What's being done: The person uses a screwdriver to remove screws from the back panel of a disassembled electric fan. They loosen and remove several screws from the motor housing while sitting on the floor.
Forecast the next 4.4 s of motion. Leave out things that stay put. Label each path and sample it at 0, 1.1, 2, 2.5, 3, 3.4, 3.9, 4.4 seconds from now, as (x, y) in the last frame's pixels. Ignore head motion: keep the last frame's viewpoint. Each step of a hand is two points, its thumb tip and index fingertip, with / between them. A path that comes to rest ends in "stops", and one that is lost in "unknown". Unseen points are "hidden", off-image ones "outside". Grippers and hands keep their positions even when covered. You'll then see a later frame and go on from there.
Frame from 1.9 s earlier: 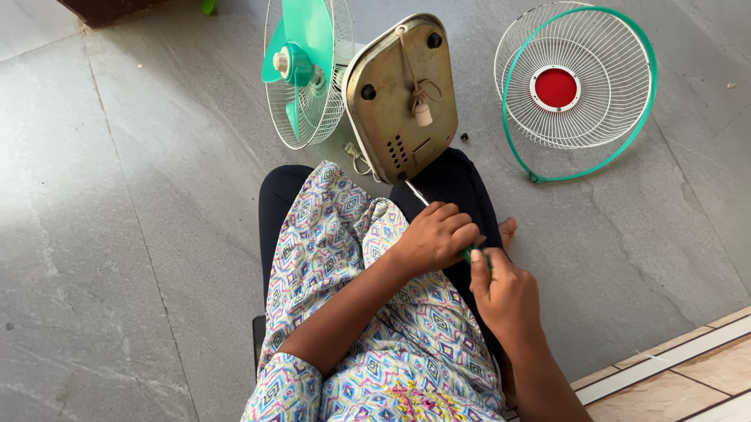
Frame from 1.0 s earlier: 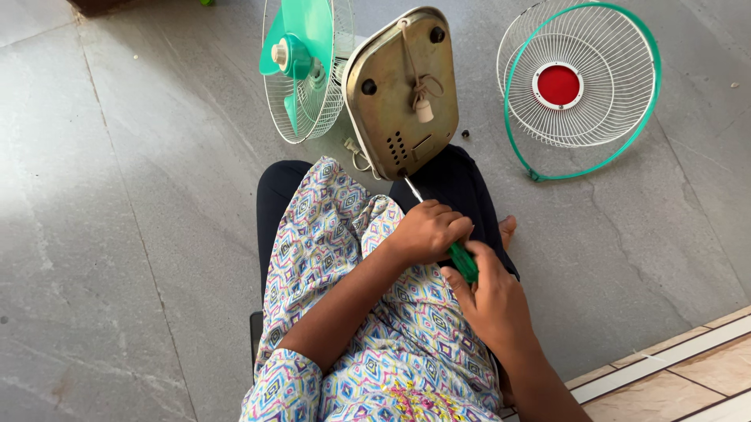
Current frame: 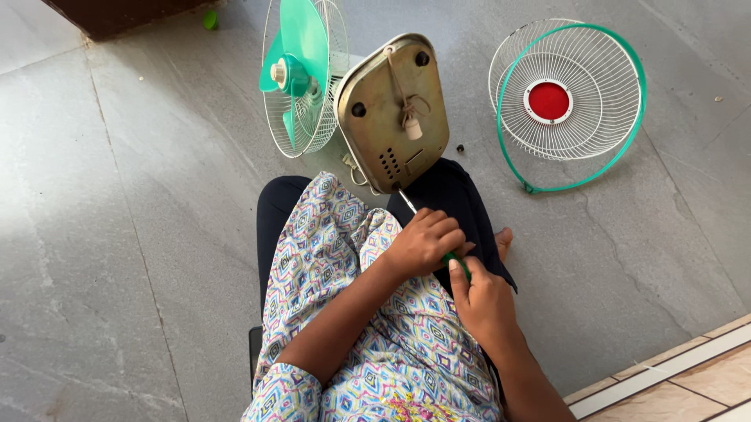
green-handled screwdriver: (438, 239) (430, 232) (441, 228) (434, 240) (436, 238) (432, 217) (451, 187) (433, 179)
left hand: (468, 248)/(455, 242) (384, 167)/(371, 156) (390, 190)/(375, 158) (388, 201)/(378, 165) (401, 183)/(384, 165) (394, 165)/(386, 149) (393, 147)/(390, 137) (394, 143)/(390, 134)
right hand: (454, 261)/(460, 270) (442, 251)/(449, 245) (451, 252)/(466, 240) (453, 248)/(445, 270) (440, 256)/(458, 249) (438, 236)/(454, 235) (459, 203)/(478, 190) (456, 179)/(463, 172)

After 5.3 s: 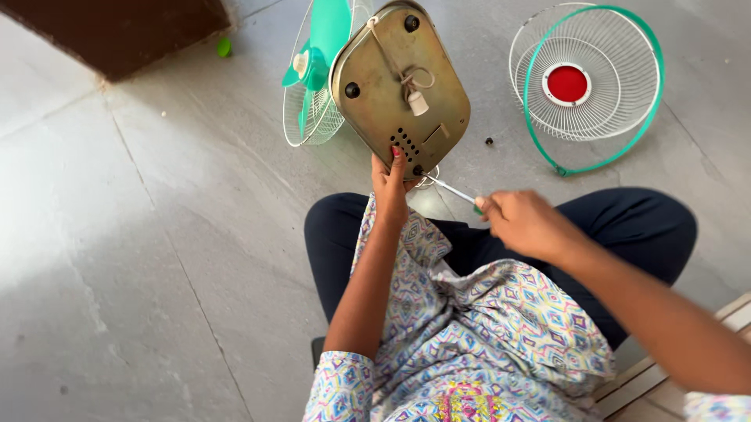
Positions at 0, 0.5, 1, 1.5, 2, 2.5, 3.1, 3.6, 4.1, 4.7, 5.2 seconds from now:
table fan with green blades and metal base plate: (375, 84) (372, 100) (374, 104) (378, 105) (381, 102) (380, 97) (378, 100) (379, 102) stops
green-handled screwdriver: (471, 200) (456, 220) (456, 220) (457, 220) (451, 222) (447, 227) (451, 223) (448, 241) (457, 225) stops
left hand: (398, 149)/(393, 138) (388, 161)/(385, 151) (388, 165)/(384, 154) (391, 167)/(386, 155) (394, 165)/(389, 154) (395, 167)/(390, 156) (395, 166)/(388, 157) (397, 169)/(392, 163) (393, 169)/(389, 160) stops
right hand: (479, 200)/(492, 215) (466, 244)/(470, 220) (467, 245)/(471, 220) (465, 242)/(470, 221) (467, 234)/(459, 236) (450, 252)/(458, 236) (457, 230)/(459, 233) (456, 236)/(435, 245) (468, 249)/(475, 228) (460, 242)/(465, 227) (467, 235)/(465, 236)

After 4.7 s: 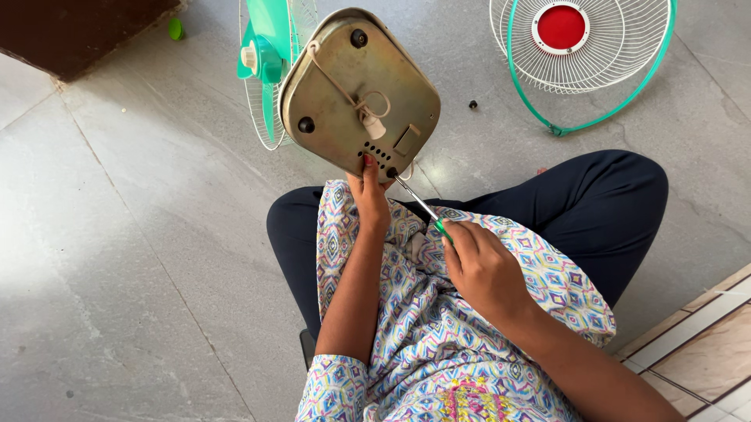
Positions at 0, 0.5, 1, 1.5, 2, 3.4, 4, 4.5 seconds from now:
right hand: (445, 241)/(449, 225) (454, 226)/(452, 227) (448, 246)/(460, 224) (429, 242)/(443, 238) (443, 231)/(437, 244) (452, 221)/(440, 239) (448, 236)/(455, 220) (437, 233)/(448, 231)

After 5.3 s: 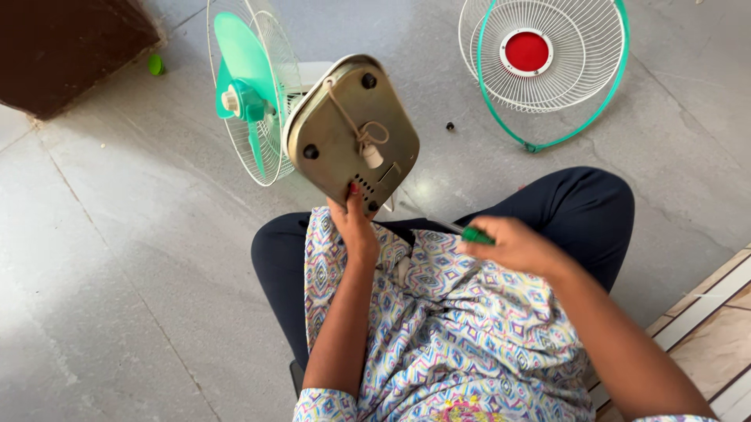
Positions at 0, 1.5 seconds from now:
green-handled screwdriver: (462, 231) (451, 109)
right hand: (458, 252)/(466, 249) (440, 128)/(441, 128)

